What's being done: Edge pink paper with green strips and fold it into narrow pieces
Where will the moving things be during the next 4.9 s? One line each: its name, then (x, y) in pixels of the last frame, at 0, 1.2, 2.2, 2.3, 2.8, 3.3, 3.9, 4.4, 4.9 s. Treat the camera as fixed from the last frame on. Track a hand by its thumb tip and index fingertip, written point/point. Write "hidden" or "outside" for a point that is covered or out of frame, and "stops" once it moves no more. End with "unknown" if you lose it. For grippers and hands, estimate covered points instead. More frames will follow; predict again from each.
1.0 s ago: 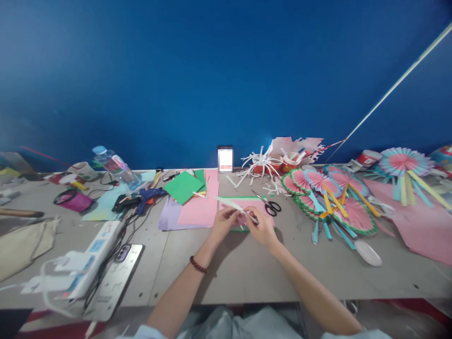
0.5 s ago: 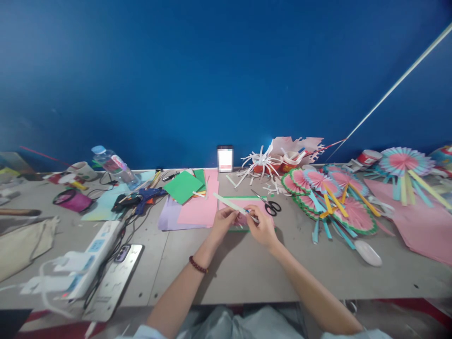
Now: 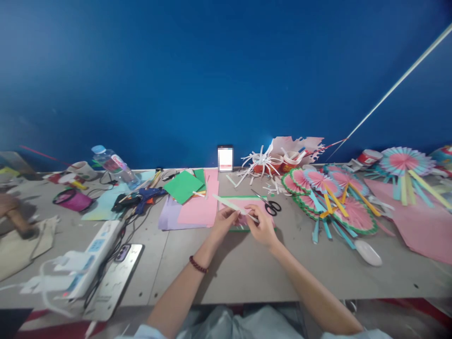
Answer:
thin roll of white tape: (253, 218) (252, 221) (251, 219) (251, 219) (251, 219) (251, 219) (251, 217) (248, 214) (244, 215)
right hand: (248, 217)/(245, 210) (247, 218)/(243, 212) (249, 216)/(244, 214) (249, 216)/(243, 214) (249, 215)/(244, 213) (248, 216)/(243, 214) (247, 218)/(244, 212) (245, 214)/(243, 212) (242, 217)/(241, 224)

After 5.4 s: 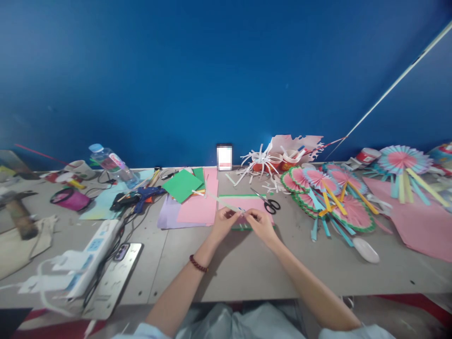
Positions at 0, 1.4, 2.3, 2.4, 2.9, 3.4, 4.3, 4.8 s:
thin roll of white tape: (244, 215) (241, 188) stops
left hand: (244, 213)/(241, 214) (243, 211)/(239, 213) (248, 215)/(244, 216) (248, 217)/(244, 215) (242, 210)/(239, 213) (242, 211)/(239, 215) (242, 211)/(242, 215) (237, 206)/(236, 211)
right hand: (247, 215)/(247, 221) (241, 193)/(239, 196) (240, 210)/(240, 211) (241, 209)/(241, 211) (242, 210)/(241, 210) (246, 210)/(242, 208) (246, 210)/(244, 214) (264, 195)/(263, 199)

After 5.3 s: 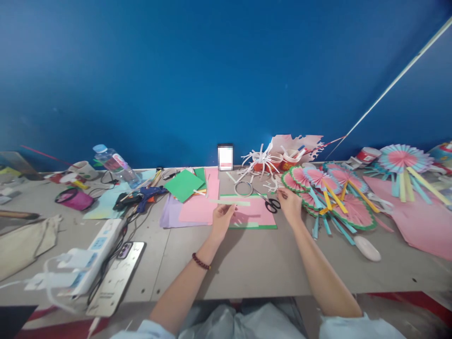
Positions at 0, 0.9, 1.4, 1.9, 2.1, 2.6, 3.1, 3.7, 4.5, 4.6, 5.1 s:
pale green paper strip: (232, 202) (238, 210) (249, 211) (254, 197) (256, 205) (261, 223) (263, 224) (262, 224) (264, 224) stops
left hand: (236, 204)/(236, 209) (238, 206)/(236, 210) (243, 209)/(241, 207) (242, 210)/(240, 213) (243, 214)/(244, 215) (250, 219)/(253, 212) (251, 229)/(253, 228) (252, 229)/(254, 227) (257, 234)/(259, 228) (256, 234)/(259, 228) (254, 236)/(259, 228)
right hand: (278, 190)/(276, 191) (245, 212)/(239, 207) (247, 206)/(246, 206) (250, 204)/(255, 201) (264, 202)/(265, 196) (265, 221)/(266, 226) (264, 221)/(271, 226) (264, 221)/(269, 225) (265, 221)/(270, 225) (265, 221)/(270, 225) (269, 221)/(272, 220)

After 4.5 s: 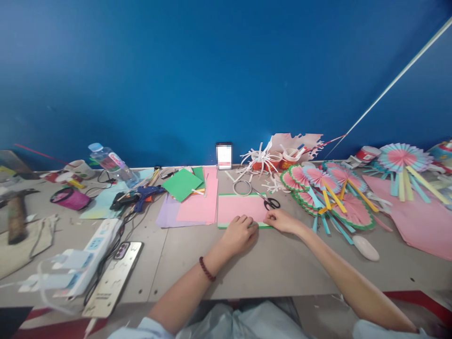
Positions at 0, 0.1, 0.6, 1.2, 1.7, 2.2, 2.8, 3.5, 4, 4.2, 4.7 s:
pale green paper strip: (263, 223) (263, 223) (265, 224) (266, 223) (266, 224) (268, 223) (269, 223) (269, 225) (274, 223) (276, 223) (265, 200)
black-handled scissors: (268, 202) (268, 202) (268, 202) (268, 202) (268, 202) (268, 202) (268, 202) (268, 202) (269, 203) (269, 203) (298, 202)
left hand: (255, 233)/(257, 228) (255, 233)/(257, 228) (252, 235)/(258, 228) (252, 236)/(257, 228) (254, 237)/(256, 231) (257, 234)/(261, 228) (259, 235)/(262, 229) (260, 237)/(260, 230) (268, 236)/(266, 225) (270, 231)/(268, 225) (259, 210)/(261, 213)
right hand: (264, 221)/(268, 224) (264, 221)/(269, 224) (268, 221)/(270, 219) (272, 222)/(273, 221) (272, 221)/(276, 222) (276, 221)/(275, 219) (272, 229)/(262, 225) (282, 228)/(277, 227) (270, 204)/(269, 202) (271, 205)/(272, 206) (291, 205)/(291, 205)

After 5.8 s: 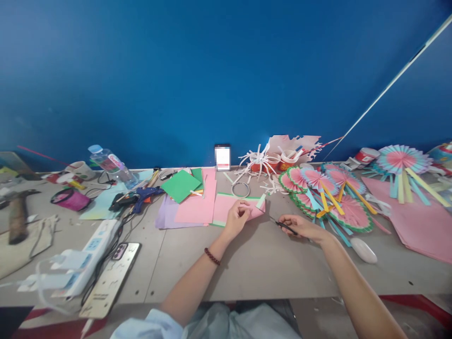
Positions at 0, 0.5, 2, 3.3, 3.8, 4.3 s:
black-handled scissors: (280, 223) (279, 223) (273, 222) hidden (266, 204) (267, 198)
left hand: (251, 209)/(249, 207) (253, 210)/(250, 210) (252, 210)/(250, 211) (254, 213)/(253, 209) (263, 232)/(263, 226) (267, 237)/(266, 233)

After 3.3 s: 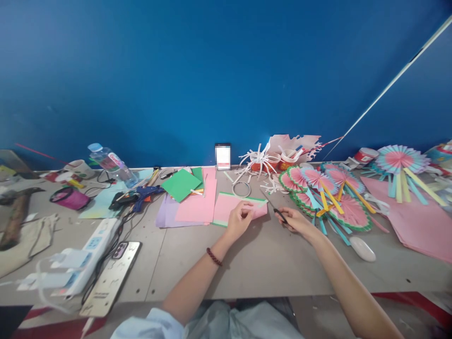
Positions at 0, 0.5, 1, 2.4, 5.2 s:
black-handled scissors: hidden (266, 203) (267, 198) (265, 205) (239, 183)
left hand: (254, 212)/(253, 208) (263, 231)/(263, 225) (267, 236)/(267, 231) (268, 230)/(266, 232) unknown

